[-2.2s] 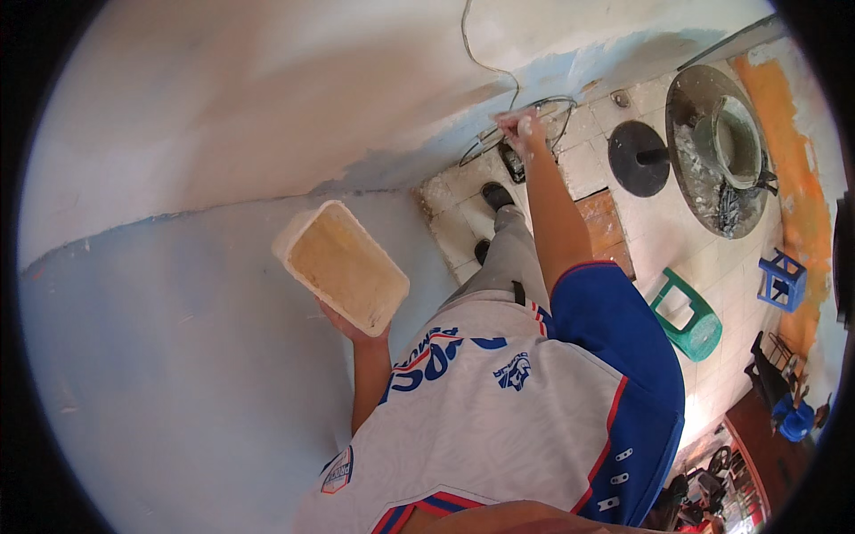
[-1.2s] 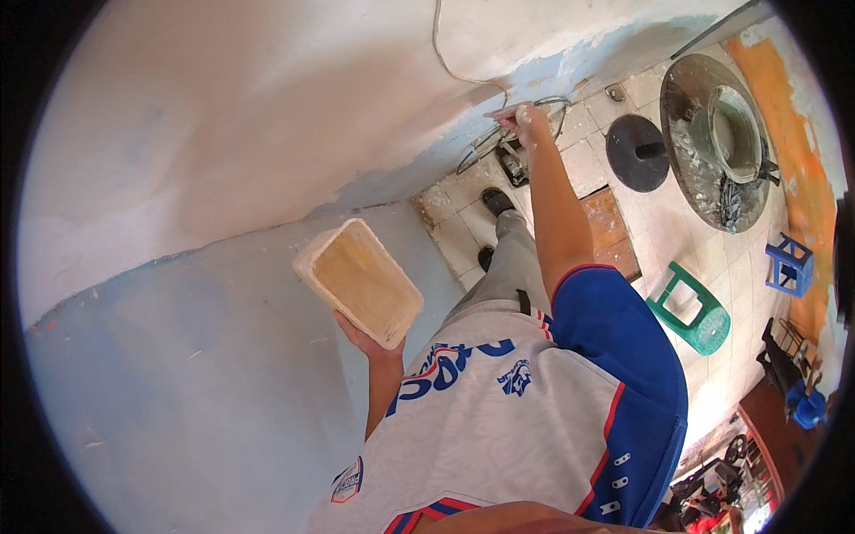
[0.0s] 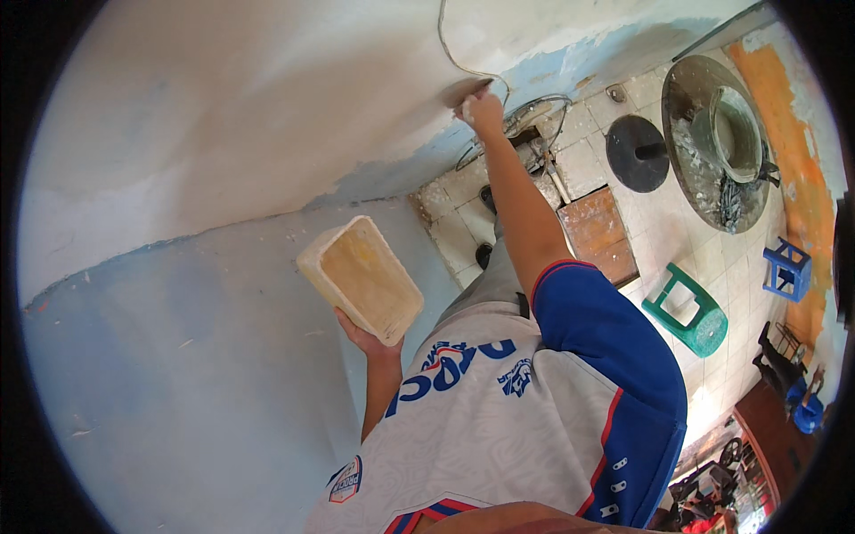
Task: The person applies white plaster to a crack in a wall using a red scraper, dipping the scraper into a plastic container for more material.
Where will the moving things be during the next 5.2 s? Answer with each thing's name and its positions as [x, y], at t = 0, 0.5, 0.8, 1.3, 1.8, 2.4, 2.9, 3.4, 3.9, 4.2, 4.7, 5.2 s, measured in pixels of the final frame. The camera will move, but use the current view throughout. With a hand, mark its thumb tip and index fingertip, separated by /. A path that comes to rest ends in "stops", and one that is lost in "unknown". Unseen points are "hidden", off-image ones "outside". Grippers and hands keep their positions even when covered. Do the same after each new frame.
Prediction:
pale yellow plastic container: [361, 279] [361, 285] [362, 293] [361, 293] [355, 299] [358, 296] [360, 293] [362, 289] [364, 274] [362, 275] [360, 265] [414, 249]
red scraper: [474, 93] [456, 103] [470, 133] [474, 128] [474, 133] [472, 102] [476, 105] [493, 119] [478, 174] [437, 301] [429, 337] [482, 307]
left hand: [338, 314]/[354, 282] [337, 318]/[353, 284] [342, 319]/[352, 288] [340, 320]/[351, 290] [338, 324]/[348, 294] [337, 324]/[347, 291] [340, 325]/[351, 290] [339, 321]/[352, 285] [337, 310]/[353, 270] [330, 309]/[342, 267] [335, 312]/[346, 260] [382, 310]/[383, 243]
right hand: [461, 105]/[459, 111] [445, 114]/[451, 111] [462, 132]/[468, 134] [466, 132]/[471, 138] [463, 134]/[468, 126] [461, 116]/[467, 120] [467, 117]/[475, 106] [492, 131]/[490, 125] [516, 194]/[513, 168] [480, 319]/[469, 299] [461, 334]/[442, 319] [518, 295]/[480, 294]

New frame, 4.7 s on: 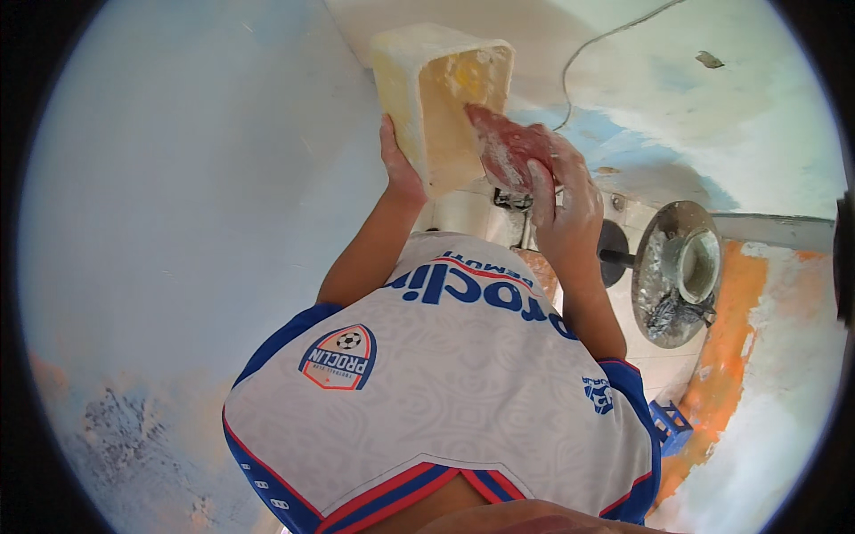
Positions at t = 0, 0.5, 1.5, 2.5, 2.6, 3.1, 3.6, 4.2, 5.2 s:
pale yellow plastic container: [441, 104] [502, 120] [531, 186] [461, 116] [449, 112] [402, 121] [350, 141] [342, 147] [353, 146]
red scraper: [510, 148] [559, 157] [572, 257] [503, 170] [497, 163] [528, 159] [525, 131] [531, 130] [534, 114]
left hand: [385, 116]/[431, 95] [443, 133]/[484, 101] [476, 197]/[537, 160] [407, 132]/[448, 114] [396, 127]/[437, 115] [364, 128]/[400, 111] [317, 155]/[344, 134] [316, 159]/[338, 143] [323, 157]/[346, 142]
right hand: [535, 161]/[538, 139] [578, 172]/[572, 143] [586, 245]/[584, 227] [536, 141]/[527, 132] [530, 142]/[522, 134] [549, 171]/[546, 149] [528, 130]/[535, 120] [521, 118]/[542, 124] [525, 118]/[540, 118]

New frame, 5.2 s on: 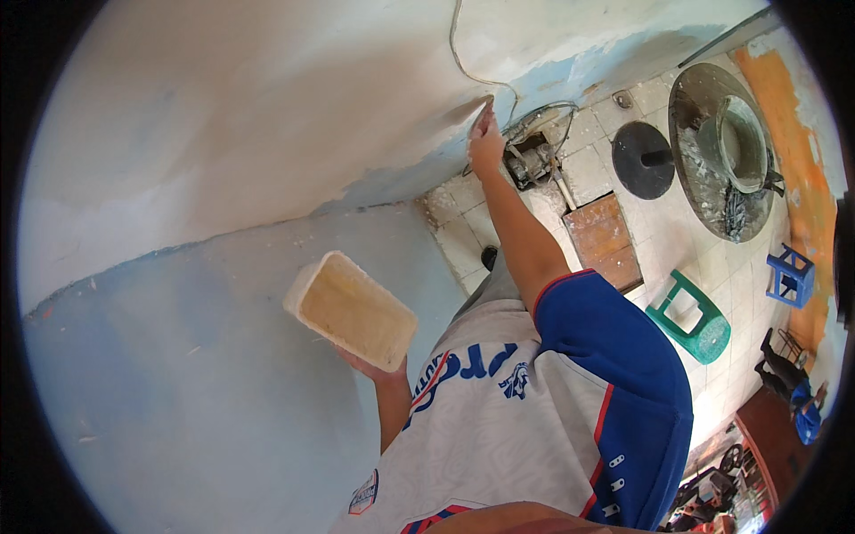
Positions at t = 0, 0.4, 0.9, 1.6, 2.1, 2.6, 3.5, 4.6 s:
pale yellow plastic container: [351, 310] [355, 302] [360, 293] [375, 254] [351, 272] [350, 281] [332, 290] [344, 288]
red scraper: [482, 116] [485, 102] [485, 113] [485, 121] [474, 133] [476, 150] [470, 128] [506, 129]
right hand: [477, 129]/[491, 114] [473, 109]/[493, 93] [486, 114]/[480, 112] [486, 126]/[481, 124] [472, 135]/[478, 127] [476, 141]/[483, 136] [477, 127]/[478, 128] [494, 129]/[495, 126]

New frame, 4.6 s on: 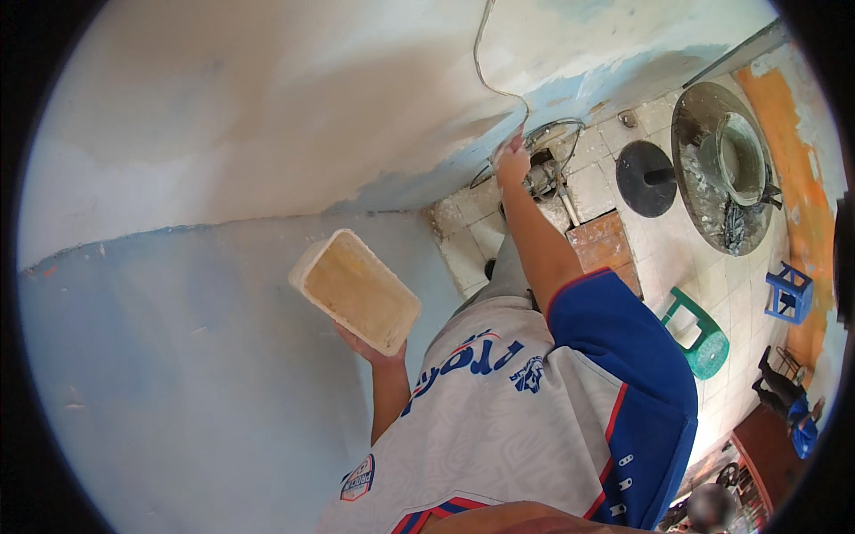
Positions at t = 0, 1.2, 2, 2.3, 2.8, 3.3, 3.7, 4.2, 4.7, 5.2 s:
pale yellow plastic container: [355, 290] hidden [365, 262] [349, 242] [410, 238] [505, 245] [537, 234] [547, 255] [545, 271] [539, 263]
red scraper: [513, 143] [471, 118] [446, 279] [386, 320] [582, 274] [622, 301] [634, 300] [631, 340] [634, 318] [642, 280]
right hand: [501, 142]/[503, 140] [474, 124]/[475, 123] [491, 313]/[486, 271] [411, 334]/[397, 309] [617, 289]/[616, 251] [643, 291]/[633, 280] [653, 293]/[639, 295] [646, 325]/[632, 326] [655, 288]/[637, 265] [670, 259]/[646, 244]

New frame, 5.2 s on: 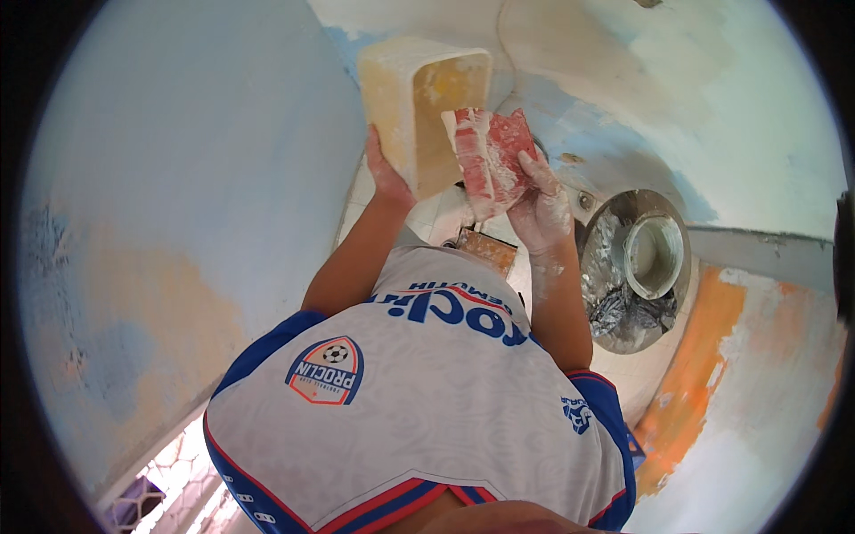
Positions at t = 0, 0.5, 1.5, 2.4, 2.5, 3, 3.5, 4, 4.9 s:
pale yellow plastic container: [423, 112] [386, 113] [270, 72] [267, 78] [267, 79] [262, 87] stops
red scraper: [490, 159] [493, 158] [478, 84] [479, 55] [474, 53] [480, 58] [482, 64] [487, 65] [475, 74]
left hand: [367, 126]/[411, 106] [338, 126]/[374, 106] [236, 84]/[264, 67] [235, 81]/[264, 70] [235, 82]/[262, 72] [231, 94]/[255, 81] [231, 92]/[258, 80] unknown
right hand: [526, 154]/[512, 136] [512, 164]/[503, 147] [472, 75]/[495, 78] [455, 55]/[489, 57] [451, 57]/[484, 56] [458, 60]/[492, 61] [464, 64]/[495, 64] [464, 66]/[497, 68] [456, 70]/[487, 72]

